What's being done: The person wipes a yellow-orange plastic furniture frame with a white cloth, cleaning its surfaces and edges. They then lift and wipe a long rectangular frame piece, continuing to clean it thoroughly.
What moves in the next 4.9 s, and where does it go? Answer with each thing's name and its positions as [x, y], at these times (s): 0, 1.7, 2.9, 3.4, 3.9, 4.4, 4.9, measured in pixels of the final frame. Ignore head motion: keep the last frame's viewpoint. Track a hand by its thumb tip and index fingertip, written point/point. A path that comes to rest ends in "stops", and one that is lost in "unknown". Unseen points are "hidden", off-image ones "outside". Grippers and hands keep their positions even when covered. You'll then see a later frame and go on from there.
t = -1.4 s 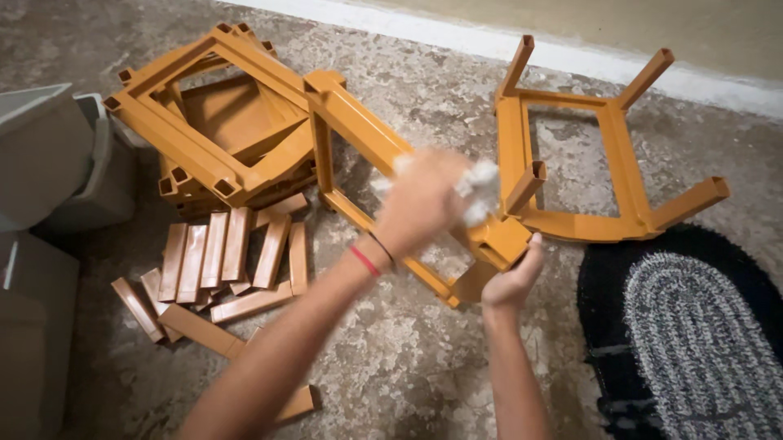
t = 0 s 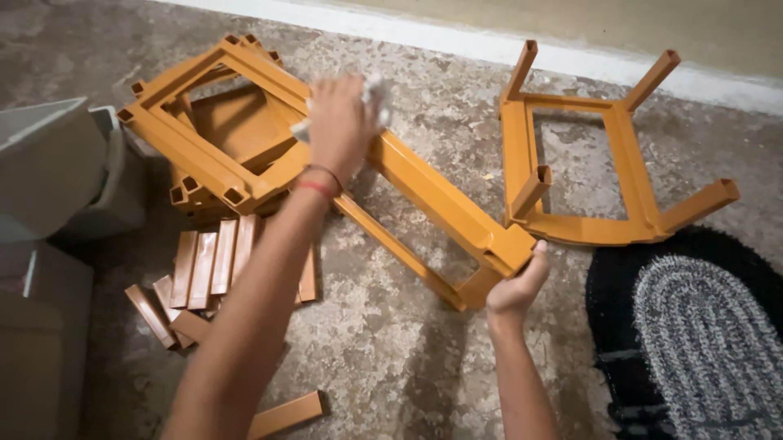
white cloth: [371, 103] [431, 158] [474, 200] [489, 210] [491, 211] [479, 189] [413, 146]
left hand: [385, 98]/[382, 104] [419, 163]/[412, 157] [472, 199]/[470, 191] [465, 198]/[464, 185] [464, 205]/[464, 190] [465, 187]/[456, 170] [418, 146]/[418, 147]

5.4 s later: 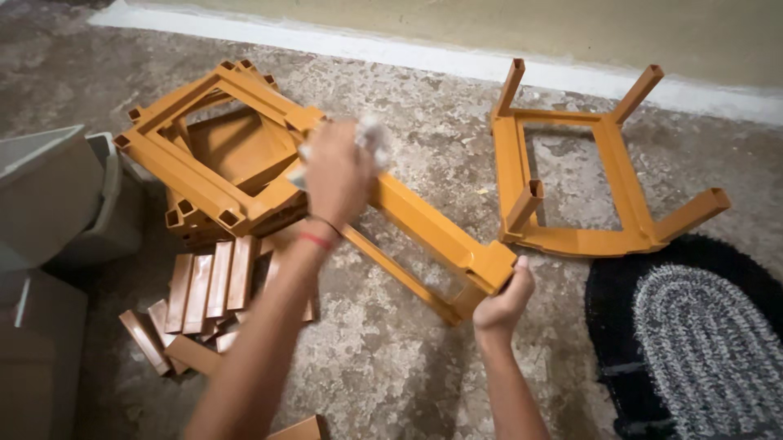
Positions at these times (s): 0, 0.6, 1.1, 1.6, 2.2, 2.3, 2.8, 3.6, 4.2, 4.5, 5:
white cloth: [367, 141] [391, 155] [360, 135] [358, 126] [391, 152] [480, 219] [362, 124] [382, 114] [408, 153] [382, 132] [448, 200]
yellow-orange rectangular plastic frame: [404, 216] [405, 217] [398, 214] [400, 210] [402, 212] [408, 210] [398, 209] [417, 207] [408, 208] [403, 207] [393, 208]
left hand: [378, 141]/[374, 140] [400, 157]/[396, 155] [374, 134]/[368, 138] [368, 127]/[368, 131] [405, 154]/[397, 147] [455, 199]/[453, 189] [366, 130]/[357, 126] [390, 104]/[385, 110] [408, 164]/[411, 156] [386, 143]/[391, 149] [444, 193]/[436, 193]
right hand: [528, 260]/[495, 255] [524, 257]/[495, 253] [524, 256]/[491, 251] [524, 257]/[491, 252] [523, 258]/[492, 250] [526, 264]/[500, 253] [527, 234]/[489, 242] [516, 223]/[490, 236] [513, 232]/[485, 239] stops

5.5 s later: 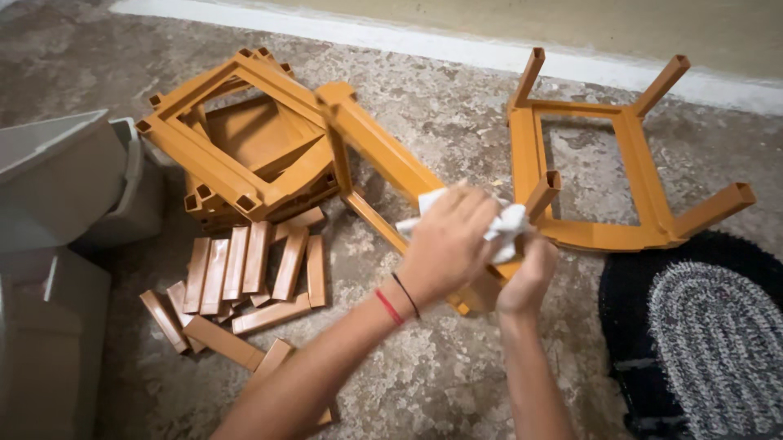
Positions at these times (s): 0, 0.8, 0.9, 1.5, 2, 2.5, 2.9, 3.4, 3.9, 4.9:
white cloth: [503, 222] [354, 109] [379, 118] [397, 146] [376, 109] [367, 98] [406, 139] [445, 177] [477, 207] [434, 161]
left hand: [486, 222]/[481, 199] [369, 111]/[370, 112] [386, 127]/[387, 123] [393, 170]/[400, 162] [391, 118]/[385, 125] [387, 92]/[380, 102] [407, 146]/[408, 146] [433, 180]/[438, 170] [466, 206]/[463, 197] [423, 162]/[423, 159]
right hand: [528, 228]/[496, 231] [520, 223]/[490, 235] [523, 222]/[492, 233] [498, 240]/[470, 250] [512, 223]/[483, 232] stops

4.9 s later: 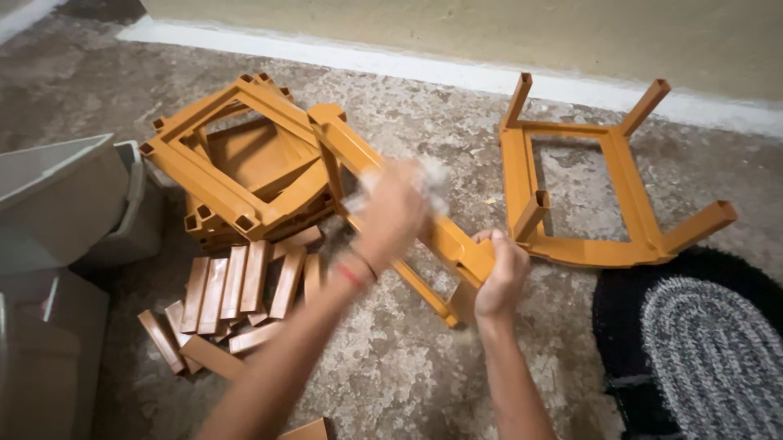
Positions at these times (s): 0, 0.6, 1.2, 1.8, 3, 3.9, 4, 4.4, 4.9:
white cloth: [426, 182] [463, 208] [475, 225] [477, 221] [434, 187] [425, 182] [473, 222] [372, 144] [352, 128]
left hand: [415, 184]/[415, 181] [440, 206]/[438, 199] [456, 222]/[450, 208] [460, 217]/[459, 205] [426, 188]/[429, 188] [428, 190]/[423, 181] [455, 223]/[454, 207] [379, 145]/[379, 144] [364, 123]/[361, 136]

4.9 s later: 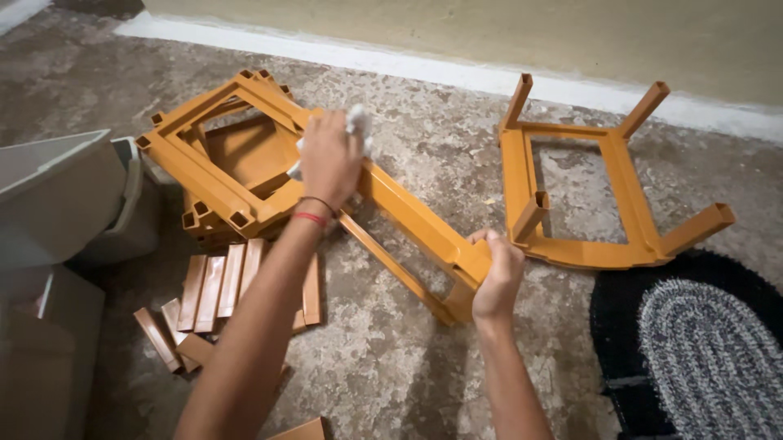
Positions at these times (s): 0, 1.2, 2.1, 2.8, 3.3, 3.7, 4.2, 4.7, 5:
white cloth: [356, 127] [367, 129] [419, 171] [361, 133] [391, 153] [478, 217] [434, 189] [396, 167] [370, 138]
left hand: [368, 123]/[364, 135] [379, 131]/[375, 136] [413, 176]/[417, 180] [367, 136]/[367, 142] [394, 156]/[393, 158] [460, 215]/[454, 215] [431, 192]/[424, 186] [394, 173]/[390, 164] [371, 153]/[380, 150]

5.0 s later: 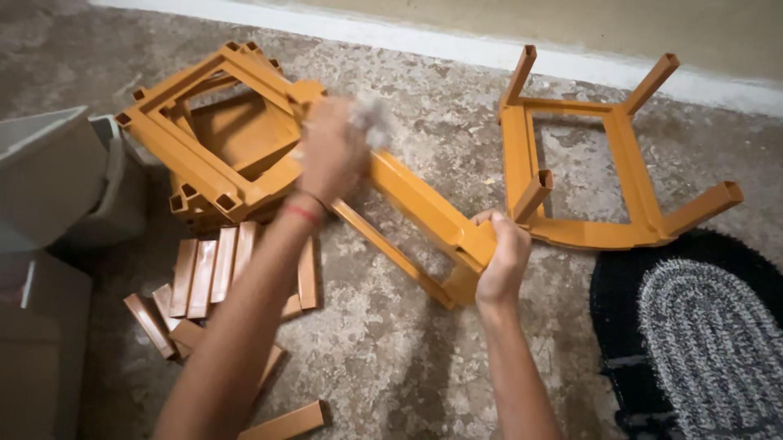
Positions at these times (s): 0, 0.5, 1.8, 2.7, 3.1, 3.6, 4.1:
white cloth: [365, 119] [402, 148] [453, 188] [366, 120] [333, 94] [331, 101] [346, 107]
left hand: [366, 134]/[375, 131] [398, 162]/[403, 154] [421, 193]/[424, 177] [382, 125]/[377, 124] [355, 95]/[358, 103] [350, 102]/[355, 102] [360, 108]/[363, 113]

